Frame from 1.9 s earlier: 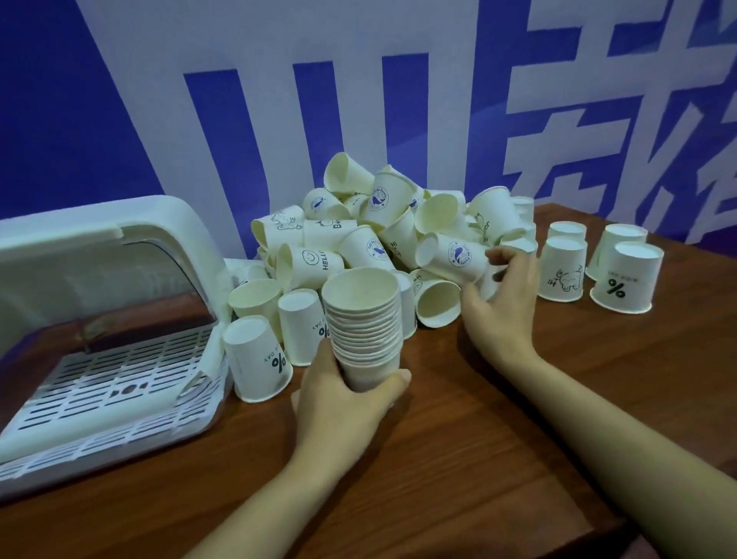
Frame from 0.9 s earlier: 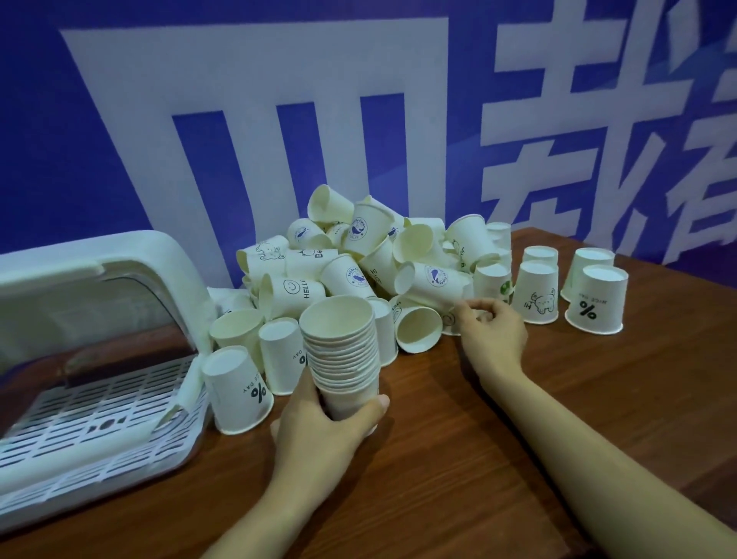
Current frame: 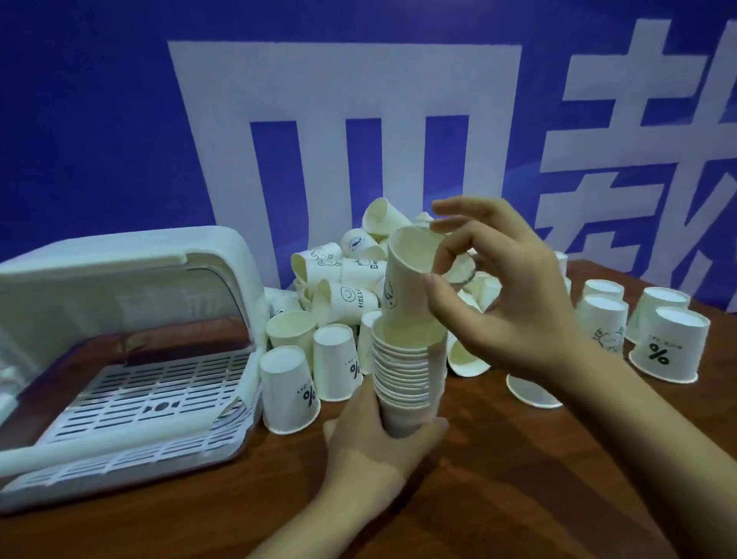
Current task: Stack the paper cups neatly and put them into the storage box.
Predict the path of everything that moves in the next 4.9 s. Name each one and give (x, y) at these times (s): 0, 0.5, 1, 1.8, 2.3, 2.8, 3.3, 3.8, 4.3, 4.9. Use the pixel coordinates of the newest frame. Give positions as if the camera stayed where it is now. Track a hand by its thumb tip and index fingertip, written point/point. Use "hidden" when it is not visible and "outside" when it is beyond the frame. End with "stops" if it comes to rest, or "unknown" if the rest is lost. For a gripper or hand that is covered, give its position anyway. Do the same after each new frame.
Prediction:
tall stack of nested paper cups: (408, 378) (408, 371) (410, 380) (410, 369) (409, 369) (411, 370) (416, 374) (417, 368) (396, 398) (363, 434)
paper cup with blue logo: (415, 282) (427, 262) (419, 308) (410, 326) (407, 325) (411, 326) hidden hidden hidden hidden
white paper cup with small dark print: (534, 386) (534, 386) (534, 386) (534, 386) (548, 348) (492, 277) (416, 313) (412, 329) (400, 314) (363, 352)
left hand: (446, 418)/(409, 383) (445, 419)/(410, 386) (448, 417)/(410, 380) (449, 420)/(413, 378) (453, 421)/(417, 381) (454, 420)/(414, 383) (450, 420)/(414, 383) (452, 426)/(417, 385) (433, 421)/(404, 394) (407, 481)/(353, 424)
right hand: (426, 276)/(438, 265) (430, 281)/(442, 272) (407, 302)/(426, 257) (544, 311)/(577, 289) (514, 367)/(552, 347) (475, 293)/(494, 263) (400, 314)/(384, 267) (465, 297)/(429, 309) (440, 379)/(417, 387) (398, 419)/(396, 440)

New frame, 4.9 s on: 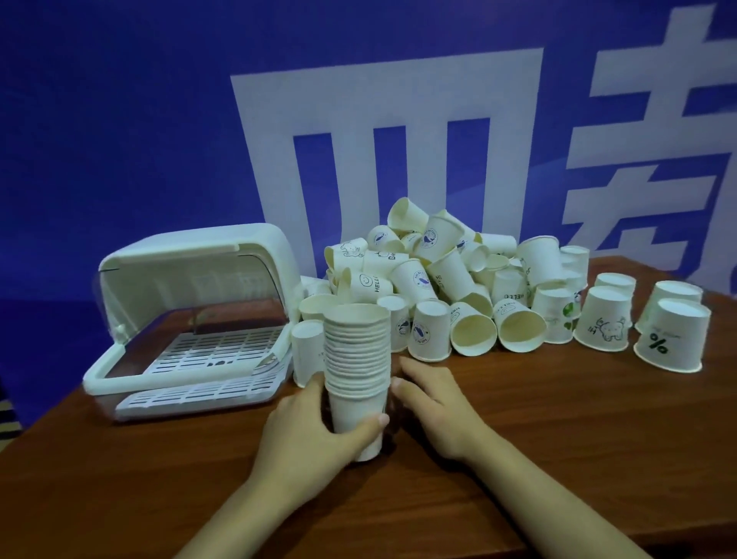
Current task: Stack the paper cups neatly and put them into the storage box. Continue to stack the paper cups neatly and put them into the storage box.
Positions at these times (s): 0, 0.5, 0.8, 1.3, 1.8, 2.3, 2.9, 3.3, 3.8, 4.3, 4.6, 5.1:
tall stack of nested paper cups: (357, 378) (209, 340) (163, 321) (176, 311) (178, 306) (173, 308) stops
paper cup with percent sign: (309, 353) (309, 353) (309, 353) (309, 353) (309, 353) (309, 353) (322, 352) (333, 351) (385, 354) (376, 348) (388, 352) (388, 356)
left hand: (387, 413)/(354, 375) (223, 339)/(208, 375) (172, 307)/(155, 343) (198, 337)/(173, 332) (197, 333)/(178, 332) (163, 333)/(154, 334) (327, 372)/(320, 325) (342, 367)/(334, 346) (404, 383)/(388, 348) (396, 378)/(368, 337) (397, 381)/(376, 346) (355, 352)/(340, 299)
right hand: (389, 374)/(389, 392) (373, 388)/(385, 414) (372, 389)/(383, 418) (374, 386)/(384, 417) (371, 386)/(385, 414) (370, 388)/(384, 415) (384, 377)/(397, 406) (392, 369)/(402, 392) (409, 354)/(410, 346) (426, 331)/(419, 343) (426, 332)/(419, 343) (424, 337)/(420, 345)

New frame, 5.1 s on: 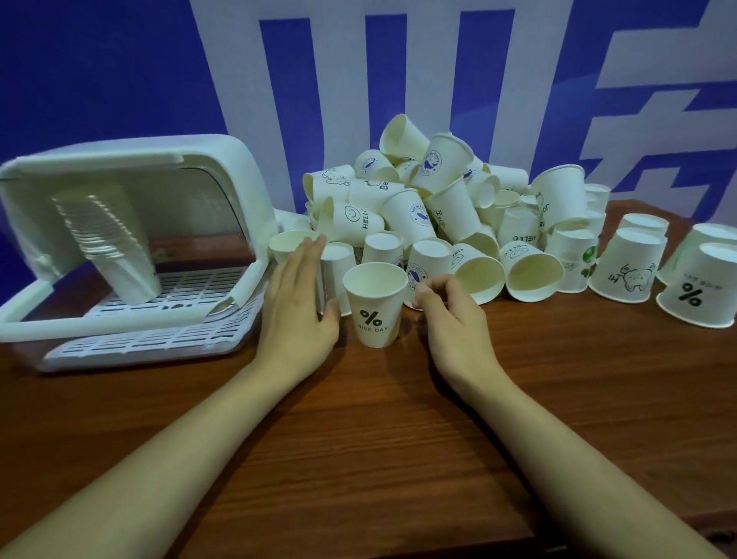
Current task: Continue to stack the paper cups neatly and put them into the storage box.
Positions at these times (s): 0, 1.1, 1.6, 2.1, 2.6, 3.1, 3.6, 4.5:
paper cup with percent sign: (375, 304) (379, 304) (376, 305) (378, 313) (371, 313) (363, 308) (381, 317) (351, 306)
paper cup with blue logo: (428, 270) (460, 231) (451, 218) (393, 256) (372, 273) (362, 270) (381, 280) hidden
paper cup with HELLO smiley: (477, 274) (477, 274) (477, 274) (477, 274) (477, 274) (434, 314) (451, 216) (341, 266)
left hand: (336, 299)/(319, 235) (375, 322)/(345, 270) (389, 326)/(357, 275) (391, 324)/(365, 281) (381, 318)/(355, 272) (376, 315)/(349, 267) (392, 328)/(371, 280) (373, 311)/(341, 283)
right hand: (421, 283)/(415, 292) (427, 235)/(471, 213) (423, 226)/(463, 194) (371, 255)/(368, 185) (410, 256)/(406, 222) (449, 345)/(441, 291) (435, 224)/(469, 184) (420, 268)/(420, 227)

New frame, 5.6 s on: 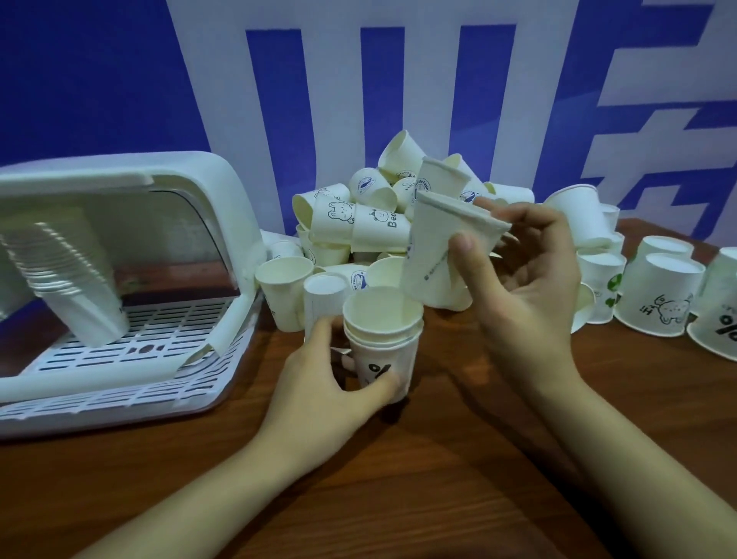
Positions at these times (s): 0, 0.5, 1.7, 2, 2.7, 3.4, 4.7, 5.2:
paper cup with percent sign: (385, 364) (390, 370) (382, 365) (389, 370) (387, 373) (389, 372) (398, 375) (399, 375)
paper cup with blue logo: (449, 251) (387, 308) (381, 310) (388, 320) hidden hidden hidden hidden
paper cup with HELLO smiley: (387, 274) (387, 274) (461, 235) (424, 247) (388, 302) (388, 309) hidden hidden
paper cup with blue logo: hidden (449, 259) (501, 289) (501, 289) (501, 289) (489, 307) (402, 300) (401, 306)
left hand: (401, 376)/(368, 326) (404, 377)/(374, 332) (402, 376)/(368, 329) (407, 381)/(375, 332) (405, 383)/(376, 333) (408, 385)/(376, 333) (417, 388)/(389, 329) (418, 390)/(388, 335)
right hand: (458, 238)/(495, 216) (439, 272)/(423, 260) (461, 248)/(528, 203) (437, 255)/(481, 211) (410, 296)/(415, 257) (458, 295)/(513, 237) (399, 302)/(446, 207) (402, 296)/(408, 257)

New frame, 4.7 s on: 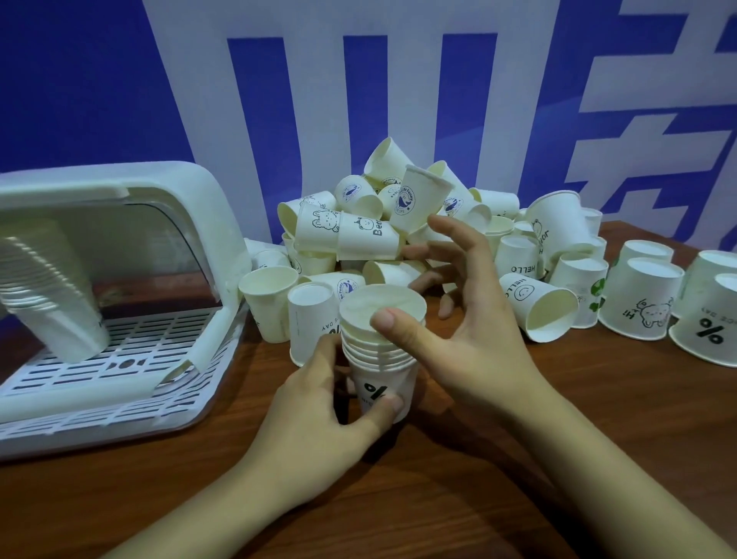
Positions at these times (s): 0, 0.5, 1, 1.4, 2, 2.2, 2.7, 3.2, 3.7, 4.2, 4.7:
paper cup with percent sign: (382, 388) (385, 386) (384, 389) (386, 388) (386, 387) (388, 388) (395, 391) (394, 396) (382, 387) (392, 382) (398, 386)
paper cup with HELLO smiley: (539, 307) (539, 307) (539, 307) (528, 299) (443, 258) (429, 260) (422, 280) (398, 300) (385, 307) stops
left hand: (400, 402)/(373, 341) (402, 404)/(372, 347) (400, 402)/(367, 359) (397, 401)/(369, 359) (397, 401)/(374, 351) (405, 399)/(382, 340) (409, 406)/(393, 347) (404, 408)/(392, 371) (398, 396)/(378, 350) (349, 375)/(345, 331) (316, 347)/(308, 323)
right hand: (379, 317)/(426, 218) (384, 309)/(391, 267) (485, 261)/(499, 243) (497, 315)/(560, 290) (444, 259)/(482, 230) (457, 244)/(474, 218) (403, 269)/(444, 247) (369, 313)/(415, 242) (400, 298)/(390, 275) (411, 295)/(393, 270) (420, 293)/(409, 266)

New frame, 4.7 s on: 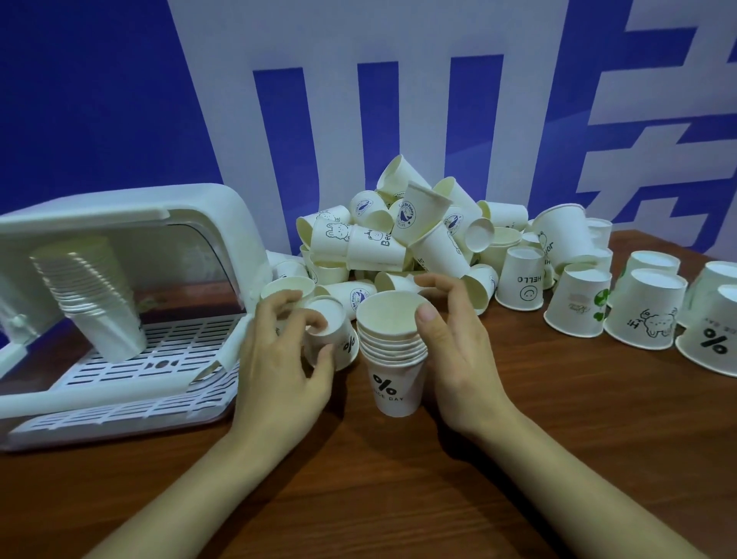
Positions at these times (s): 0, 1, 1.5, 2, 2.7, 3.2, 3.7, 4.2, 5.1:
paper cup with percent sign: (395, 384) (391, 379) (392, 387) (392, 387) (404, 391) (382, 383) (380, 378) (390, 370) (364, 384)
paper cup with percent sign: (329, 331) (362, 307) (335, 306) (413, 271) (416, 294) (387, 312) (381, 311) (390, 302) hidden
paper cup with cartoon and lettering: (287, 290) (287, 290) (287, 290) (287, 290) (287, 290) (287, 290) (287, 290) (296, 292) (344, 277)
left hand: (329, 351)/(322, 329) (352, 331)/(352, 279) (329, 306)/(317, 307) (368, 283)/(376, 304) (432, 385)/(389, 312) (421, 371)/(374, 306) (391, 358)/(371, 302) (313, 339)/(315, 313) (312, 261)/(328, 241)
right hand: (420, 303)/(413, 278) (432, 301)/(428, 283) (435, 296)/(432, 282) (409, 306)/(452, 227) (424, 305)/(446, 229) (419, 296)/(394, 284) (383, 339)/(389, 291) (391, 330)/(404, 285) (366, 342)/(376, 292)

